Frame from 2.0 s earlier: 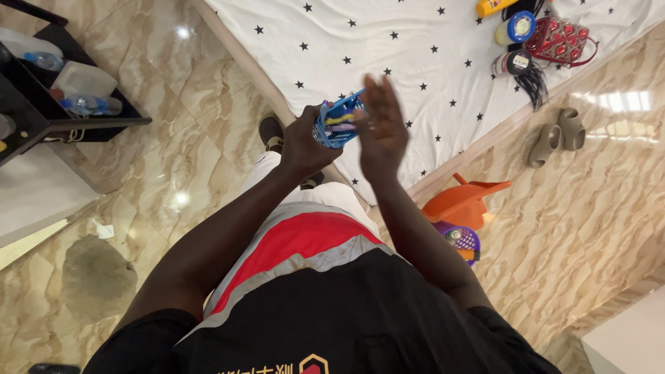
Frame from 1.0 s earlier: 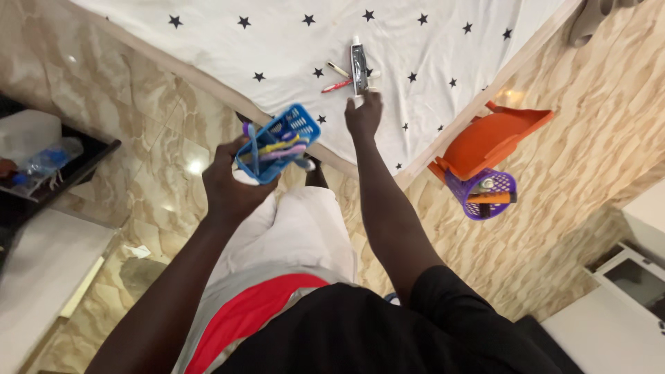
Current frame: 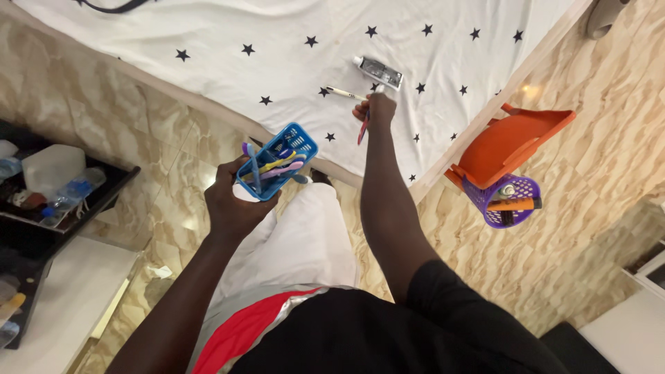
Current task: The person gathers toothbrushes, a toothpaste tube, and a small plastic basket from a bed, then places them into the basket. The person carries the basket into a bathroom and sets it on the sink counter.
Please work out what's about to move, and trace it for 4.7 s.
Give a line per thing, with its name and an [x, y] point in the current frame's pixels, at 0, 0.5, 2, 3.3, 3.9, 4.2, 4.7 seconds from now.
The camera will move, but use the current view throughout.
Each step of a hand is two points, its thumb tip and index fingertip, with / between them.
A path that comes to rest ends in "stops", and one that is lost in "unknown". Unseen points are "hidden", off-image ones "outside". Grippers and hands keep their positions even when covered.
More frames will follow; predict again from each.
blue plastic basket with toothbrushes: [277, 162] [313, 196] [325, 318] [388, 310] [344, 319] [326, 350] outside
red and white toothbrush: [369, 115] [417, 220] outside outside outside outside outside
left hand: [278, 188]/[244, 159] [318, 224]/[276, 197] [337, 330]/[290, 327] [386, 326]/[354, 311] [346, 336]/[310, 319] [332, 360]/[291, 354] outside
right hand: [368, 94]/[363, 94] [430, 171]/[408, 175] [437, 344]/[402, 337] [511, 373]/[472, 358] [454, 358]/[463, 351] outside outside

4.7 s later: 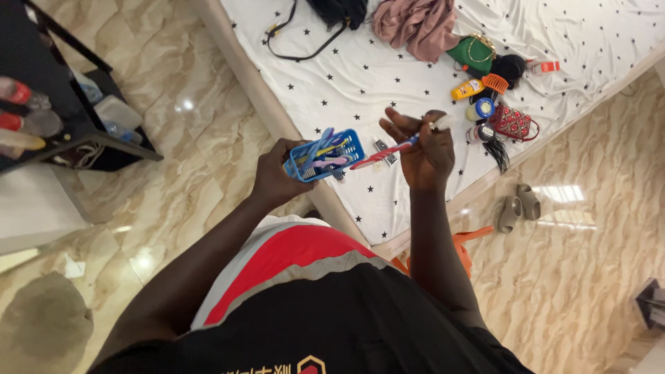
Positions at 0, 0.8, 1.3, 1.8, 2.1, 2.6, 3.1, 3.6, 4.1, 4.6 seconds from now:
blue plastic basket with toothbrushes: [324, 156] [292, 165] [288, 166] [298, 179] [300, 183] [295, 180] [292, 176] stops
red and white toothbrush: [400, 145] [354, 149] [346, 158] [401, 182] [373, 181] [379, 179] [358, 188] stops
left hand: [318, 180]/[303, 146] [281, 189]/[271, 153] [276, 193]/[264, 157] [284, 204]/[276, 166] [290, 204]/[278, 169] [285, 201]/[274, 167] stops
right hand: [425, 126]/[424, 119] [367, 136]/[373, 131] [356, 149]/[358, 145] [421, 184]/[424, 174] [387, 168]/[388, 158] [393, 157]/[386, 151] [372, 165]/[360, 173] [370, 166]/[354, 167] [373, 161]/[353, 166] [370, 167]/[350, 164]

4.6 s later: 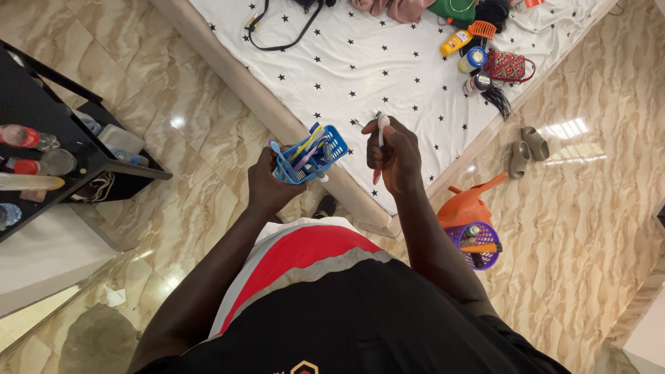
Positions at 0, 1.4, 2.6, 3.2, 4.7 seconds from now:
blue plastic basket with toothbrushes: [311, 155] [321, 157] [364, 148] [355, 149] [281, 165]
red and white toothbrush: [380, 150] [378, 132] hidden hidden hidden
cream tongue scraper: [361, 125] [361, 125] [361, 125] [378, 127] [341, 173]
left hand: [309, 181]/[289, 151] [318, 182]/[299, 151] [364, 162]/[347, 142] [355, 162]/[339, 143] [280, 188]/[256, 164]
right hand: [389, 131]/[368, 133] [385, 132]/[385, 119] [374, 149]/[372, 153] [377, 123]/[375, 128] [356, 157]/[316, 153]

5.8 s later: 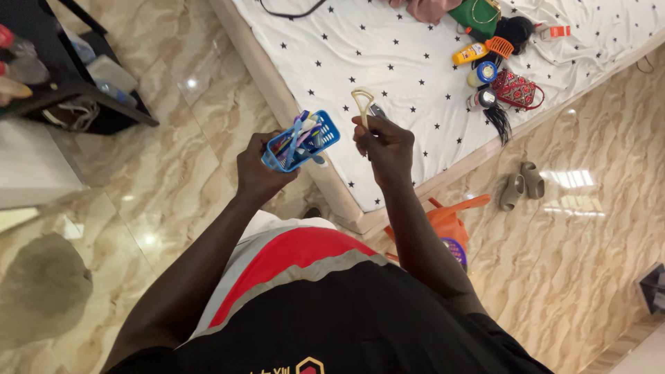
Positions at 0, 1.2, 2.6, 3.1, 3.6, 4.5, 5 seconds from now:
blue plastic basket with toothbrushes: [302, 141] [346, 148] [282, 109] [293, 115] [292, 135] [124, 332] outside
cream tongue scraper: [365, 122] [408, 118] [264, 110] [273, 127] [283, 144] [129, 353] outside
dark toothpaste tube with white cap: [378, 112] [378, 112] [378, 112] [378, 112] [355, 125] [39, 337] outside
left hand: [299, 167]/[278, 138] [342, 170]/[323, 144] [280, 129]/[263, 98] [296, 129]/[272, 110] [299, 150]/[273, 133] [152, 335]/[112, 359] outside
right hand: [358, 124]/[354, 115] [414, 120]/[401, 120] [346, 107]/[361, 96] [379, 132]/[387, 126] [350, 129]/[359, 117] [90, 337]/[60, 331] outside

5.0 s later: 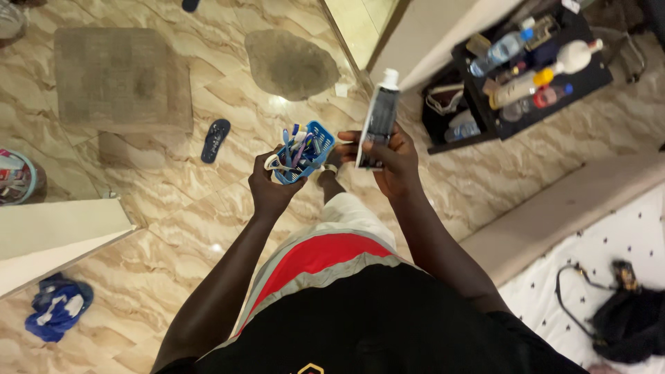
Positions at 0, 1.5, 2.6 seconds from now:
blue plastic basket with toothbrushes: [302, 154] outside outside
cream tongue scraper: [279, 164] outside hidden
dark toothpaste tube with white cap: [378, 121] outside outside
left hand: [306, 176]/[279, 150] outside outside
right hand: [370, 145]/[368, 126] outside outside

